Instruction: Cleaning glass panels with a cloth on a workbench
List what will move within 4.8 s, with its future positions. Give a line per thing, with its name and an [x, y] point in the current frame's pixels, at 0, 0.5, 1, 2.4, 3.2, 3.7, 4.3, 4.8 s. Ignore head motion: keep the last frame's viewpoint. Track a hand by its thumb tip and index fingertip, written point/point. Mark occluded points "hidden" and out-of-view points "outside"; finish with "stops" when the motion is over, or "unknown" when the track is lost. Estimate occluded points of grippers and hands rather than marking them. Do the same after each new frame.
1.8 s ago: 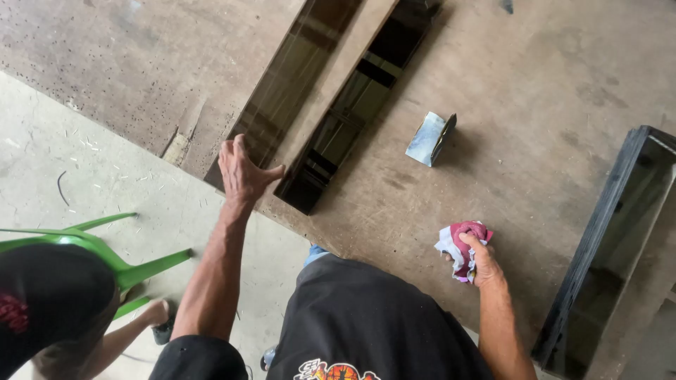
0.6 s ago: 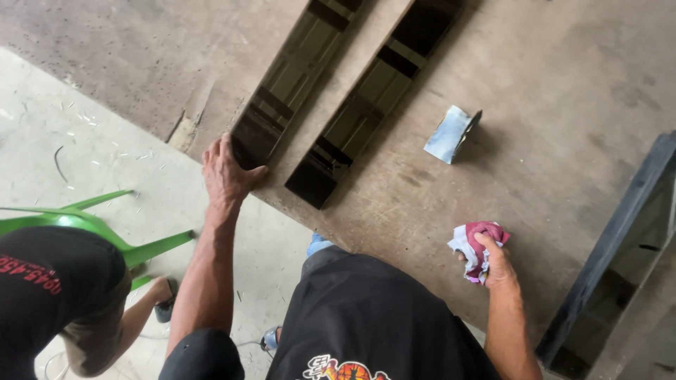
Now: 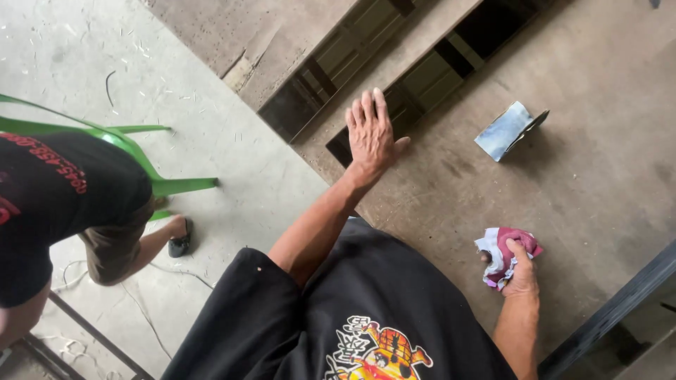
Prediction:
tinted glass panel: [444, 65] [448, 62] [446, 60] [365, 25] [359, 32] [359, 32] hidden hidden
tinted glass panel: hidden hidden hidden [442, 69] [452, 62] [418, 51] [359, 38] [360, 39]
left hand: [408, 143]/[377, 91] [396, 145]/[369, 104] [400, 137]/[367, 90] [318, 117]/[294, 65] [392, 154]/[359, 109] [366, 138]/[337, 93] [329, 119]/[294, 78] [356, 90]/[324, 48]

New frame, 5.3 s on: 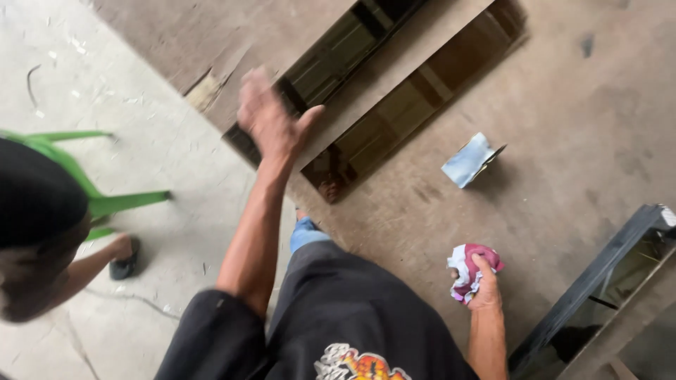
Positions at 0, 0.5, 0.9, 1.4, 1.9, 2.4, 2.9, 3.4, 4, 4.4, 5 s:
maroon and white cloth: [472, 270] [478, 1] outside outside outside outside [433, 264] [492, 280] [479, 328] [468, 321] [469, 322]
tinted glass panel: [333, 58] [351, 50] [352, 42] [347, 41] [356, 59] [351, 56] stops
thin stack of brown glass panels: [414, 102] [414, 102] [414, 102] [414, 102] [414, 102] [414, 102] [431, 98] [436, 103] [464, 124] [454, 131] [456, 132]
left hand: [322, 108]/[259, 69] [260, 133]/[249, 129] [248, 128]/[226, 143] [249, 138]/[250, 131] [256, 157]/[244, 138] [282, 159]/[246, 139] [350, 197]/[334, 149] [358, 200]/[336, 153] [395, 228]/[367, 197] [398, 223]/[369, 193] [406, 224]/[374, 183]
right hand: [475, 255]/[457, 257] outside outside outside outside outside [421, 252]/[425, 245] [501, 269]/[499, 273] [489, 321]/[487, 323] [481, 314]/[480, 320] [481, 313]/[480, 319]

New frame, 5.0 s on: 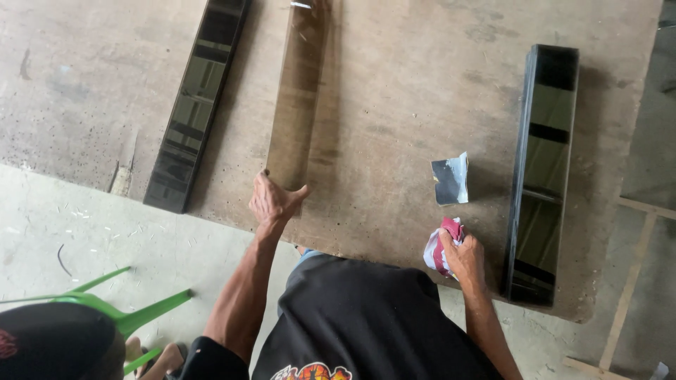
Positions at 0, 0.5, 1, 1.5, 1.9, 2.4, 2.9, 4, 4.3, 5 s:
maroon and white cloth: [444, 247] [443, 246] [443, 247] [471, 264] [530, 286] [539, 289] [533, 207] [462, 177] [370, 86] [456, 91]
thin stack of brown glass panels: [297, 97] [351, 80] [367, 80] [363, 89] stops
tinted glass panel: [544, 174] [544, 174] [544, 174] [544, 174] [541, 165] [542, 169] [465, 152] [429, 93] [404, 120] [436, 104]
left hand: [310, 188]/[268, 172] [342, 174]/[302, 148] [348, 172]/[306, 148] [349, 169]/[313, 151] [448, 220]/[448, 198] [529, 229]/[514, 237] [440, 182]/[416, 187] [340, 152]/[304, 161] [338, 154]/[307, 150] [371, 174]/[342, 183]
right hand: [444, 232]/[456, 241] [444, 231]/[457, 240] [444, 231]/[457, 245] [468, 247]/[485, 254] [502, 280]/[555, 284] [515, 284]/[557, 286] [510, 198]/[530, 194] [465, 140]/[459, 121] [341, 135]/[347, 108] unknown

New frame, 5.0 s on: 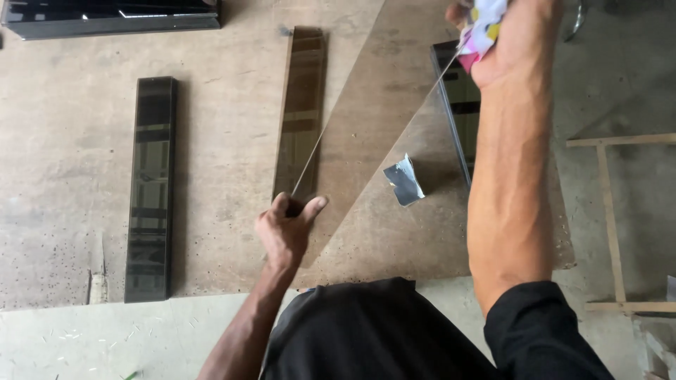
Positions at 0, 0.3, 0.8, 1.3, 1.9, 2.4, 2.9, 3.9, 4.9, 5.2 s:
maroon and white cloth: [356, 114] [386, 106] [367, 108] [359, 94] [321, 121] [213, 230] [246, 248] [342, 247] [363, 249] [482, 247]
tinted glass panel: [364, 121] [368, 82] [310, 90] [165, 119] [166, 134] [172, 181] [130, 193] [159, 180] stops
left hand: [324, 201]/[303, 217] [341, 175]/[315, 195] [322, 78]/[339, 57] [104, 102]/[130, 68] [35, 104]/[72, 88] [201, 174]/[136, 182] [159, 208]/[99, 201] [189, 207]/[133, 198] [192, 188]/[137, 190] [320, 195]/[317, 186]

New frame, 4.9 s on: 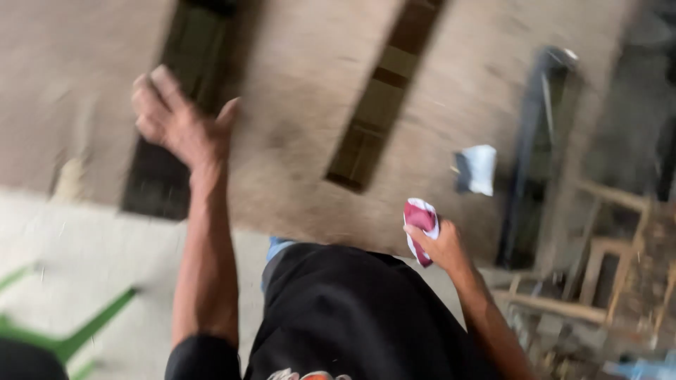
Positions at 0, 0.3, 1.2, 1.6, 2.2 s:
maroon and white cloth: [420, 229] [516, 252] [496, 265] [547, 204] [661, 143]
tinted glass panel: [539, 164] [539, 164] [529, 149] [498, 157] [473, 190]
left hand: [242, 99]/[165, 74] [407, 165]/[406, 154] [482, 206]/[468, 215] [450, 180]/[421, 188] [370, 225]/[337, 246]
right hand: [410, 228]/[424, 231] [501, 242]/[521, 246] [495, 257]/[503, 255] [521, 211]/[541, 196] [657, 139]/[654, 138]

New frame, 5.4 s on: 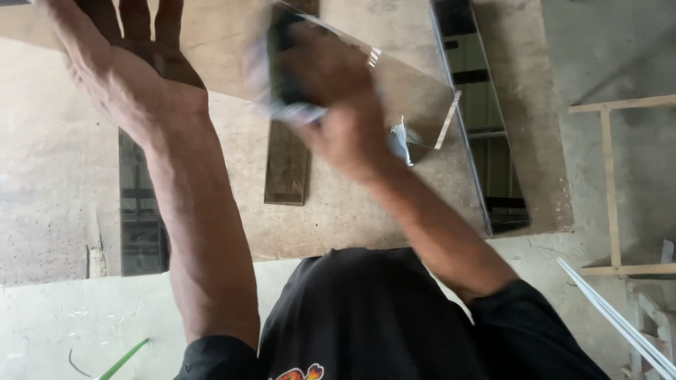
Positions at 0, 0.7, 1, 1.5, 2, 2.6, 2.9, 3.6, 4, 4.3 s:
maroon and white cloth: [285, 65] [261, 149] [278, 135] [207, 174] [288, 203] [289, 207] [296, 207] [268, 205] [203, 100] [174, 48]
tinted glass panel: [227, 53] [188, 133] [252, 124] [133, 161] [113, 168] [113, 168] [121, 171] [118, 160] [125, 159] [150, 159]
left hand: [37, 20]/outside [66, 167]/[86, 122] [220, 218]/[181, 208] [176, 241]/[108, 216] [160, 218]/[107, 205] [165, 214]/[108, 205] [180, 208]/[114, 206] [141, 229]/[94, 270] [134, 248]/[128, 272] [122, 247]/[122, 263]
right hand: [293, 100]/[308, 55] [274, 121]/[253, 106] [266, 96]/[261, 92] [179, 148]/[204, 164] [272, 183]/[287, 195] [275, 187]/[288, 198] [280, 186]/[291, 195] [250, 202]/[268, 201] [195, 99]/[199, 101] [158, 46]/[152, 29]

